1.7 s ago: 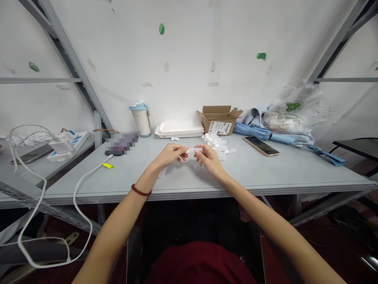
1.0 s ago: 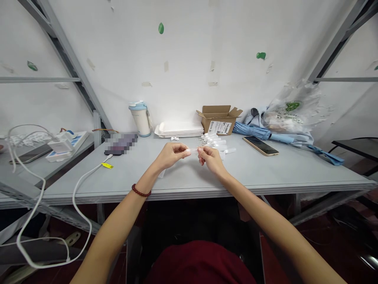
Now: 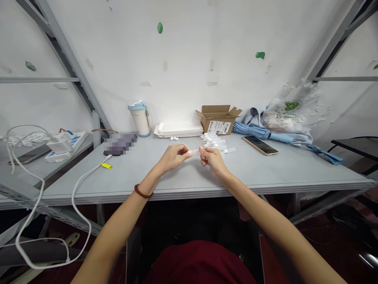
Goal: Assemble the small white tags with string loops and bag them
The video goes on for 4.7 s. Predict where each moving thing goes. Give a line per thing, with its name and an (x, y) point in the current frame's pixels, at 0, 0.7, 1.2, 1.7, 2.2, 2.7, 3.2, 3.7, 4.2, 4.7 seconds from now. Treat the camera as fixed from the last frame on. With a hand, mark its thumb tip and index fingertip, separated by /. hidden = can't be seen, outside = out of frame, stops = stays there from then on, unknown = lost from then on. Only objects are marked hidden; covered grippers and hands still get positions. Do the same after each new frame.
small translucent plastic tube: (197, 152) (192, 150) (197, 153) (214, 135) (218, 135) (219, 134) (216, 137) hidden hidden hidden
small translucent plastic tube: hidden hidden hidden hidden (171, 156) (171, 156) (171, 156) (171, 157) (185, 152) (191, 150)
small white cap with loop: hidden hidden hidden hidden hidden (172, 139) (170, 139) (169, 140) (173, 138) (181, 147)
left hand: (194, 154)/(190, 156) (191, 145)/(183, 159) (194, 151)/(189, 157) (181, 143)/(179, 141) (171, 136)/(174, 138) (170, 142)/(175, 139) (168, 143)/(173, 140) (166, 144)/(169, 144) (174, 139)/(173, 137) (183, 148)/(182, 147)
right hand: (198, 146)/(204, 156) (194, 152)/(191, 153) (197, 145)/(203, 159) (214, 131)/(212, 130) (218, 134)/(217, 134) (220, 132)/(217, 132) (217, 130)/(214, 127) (169, 157)/(169, 158) (182, 157)/(181, 155) (191, 160)/(189, 161)

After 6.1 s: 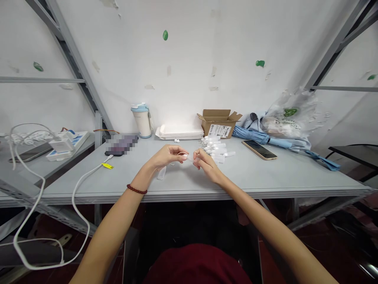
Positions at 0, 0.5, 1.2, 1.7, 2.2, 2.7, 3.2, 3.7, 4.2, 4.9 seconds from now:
left hand: (188, 158)/(189, 155) (189, 151)/(185, 161) (189, 151)/(185, 161) (189, 151)/(189, 157) (189, 156)/(187, 160) (190, 157)/(191, 156) (190, 159)/(188, 162) (190, 151)/(186, 163) (189, 160)/(189, 160) (189, 154)/(184, 163)
right hand: (196, 161)/(195, 161) (196, 160)/(195, 158) (196, 159)/(196, 157) (196, 158)/(197, 157) (197, 158)/(197, 158) (196, 158)/(196, 157) (196, 158)/(196, 158) (196, 158)/(196, 158) (194, 158)/(195, 158) (194, 154)/(195, 156)

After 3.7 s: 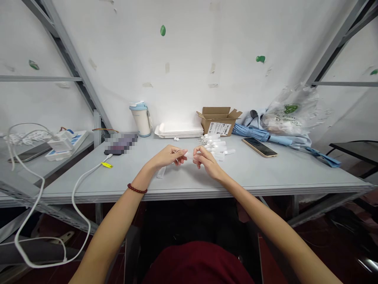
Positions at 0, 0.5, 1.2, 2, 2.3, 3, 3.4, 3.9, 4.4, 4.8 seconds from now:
small translucent plastic tube: (193, 155) (192, 157) (192, 155) (193, 154) (192, 156) (193, 156) (192, 151) (193, 154) (214, 139) (219, 137)
small white cap with loop: (186, 154) (186, 156) (187, 154) (187, 154) (187, 155) (187, 155) (185, 152) (187, 153) (207, 138) (212, 137)
left hand: (189, 150)/(185, 161) (188, 159)/(189, 159) (188, 152)/(183, 161) (188, 151)/(185, 161) (189, 154)/(183, 162) (190, 156)/(187, 159) (188, 148)/(185, 159) (188, 152)/(184, 160) (180, 139)/(179, 147) (177, 141)/(177, 145)
right hand: (195, 156)/(195, 156) (194, 156)/(195, 156) (194, 152)/(195, 154) (194, 150)/(196, 153) (194, 151)/(195, 154) (194, 149)/(197, 152) (192, 153)/(193, 150) (193, 155)/(192, 152) (214, 139)/(212, 136) (223, 139)/(220, 136)

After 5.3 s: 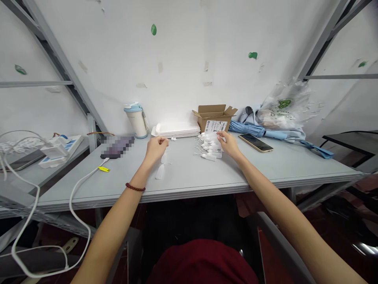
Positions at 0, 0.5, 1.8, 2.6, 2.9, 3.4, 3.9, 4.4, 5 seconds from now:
small translucent plastic tube: (165, 159) (165, 159) (165, 159) (166, 158) (172, 149) (187, 147) (189, 149) stops
small white cap with loop: (172, 139) (172, 139) (175, 142) (162, 142) (164, 141) (179, 145) (183, 144) (186, 148) (184, 148)
left hand: (168, 140)/(169, 142) (172, 139)/(174, 137) (175, 145)/(177, 145) (164, 147)/(162, 147) (166, 143)/(163, 144) (183, 145)/(185, 146) (186, 145)/(186, 149) (187, 149)/(189, 151) (186, 145)/(179, 157)
right hand: (219, 137)/(215, 134) (220, 138)/(217, 134) (206, 138)/(202, 134) (166, 156)/(165, 160) (173, 152)/(171, 152) (192, 158)/(188, 158) (196, 153)/(195, 155) (199, 150)/(199, 149) (195, 150)/(195, 148)

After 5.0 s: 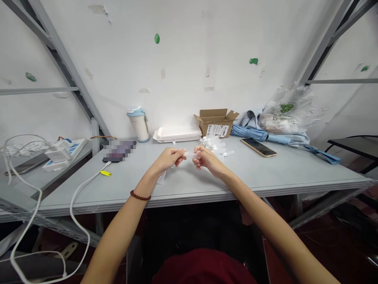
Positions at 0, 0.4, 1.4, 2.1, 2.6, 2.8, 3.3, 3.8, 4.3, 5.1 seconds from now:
left hand: (188, 150)/(180, 162) (189, 154)/(188, 157) (190, 153)/(189, 155) (188, 148)/(186, 160) (190, 154)/(189, 158) (189, 149)/(189, 158) (191, 155)/(190, 156) (188, 149)/(186, 161) stops

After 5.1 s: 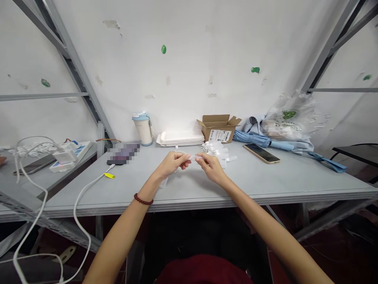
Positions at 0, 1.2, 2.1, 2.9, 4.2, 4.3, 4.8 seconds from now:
small translucent plastic tube: (195, 158) (219, 152) hidden hidden hidden hidden hidden
small translucent plastic tube: (164, 182) (164, 182) (166, 180) (191, 163) (194, 163) stops
small white cap with loop: (177, 147) (174, 148) (169, 149) (172, 148) (190, 160) (190, 160) (189, 163)
left hand: (193, 156)/(189, 165) (173, 153)/(177, 152) (169, 151)/(172, 150) (176, 152)/(175, 151) (191, 161)/(191, 156) (191, 160)/(191, 159) (191, 164)/(195, 167)
right hand: (196, 157)/(193, 159) (219, 152)/(217, 150) (163, 182)/(166, 176) (191, 168)/(191, 167) (195, 159)/(190, 167) (195, 159)/(191, 168) (194, 160)/(194, 170)

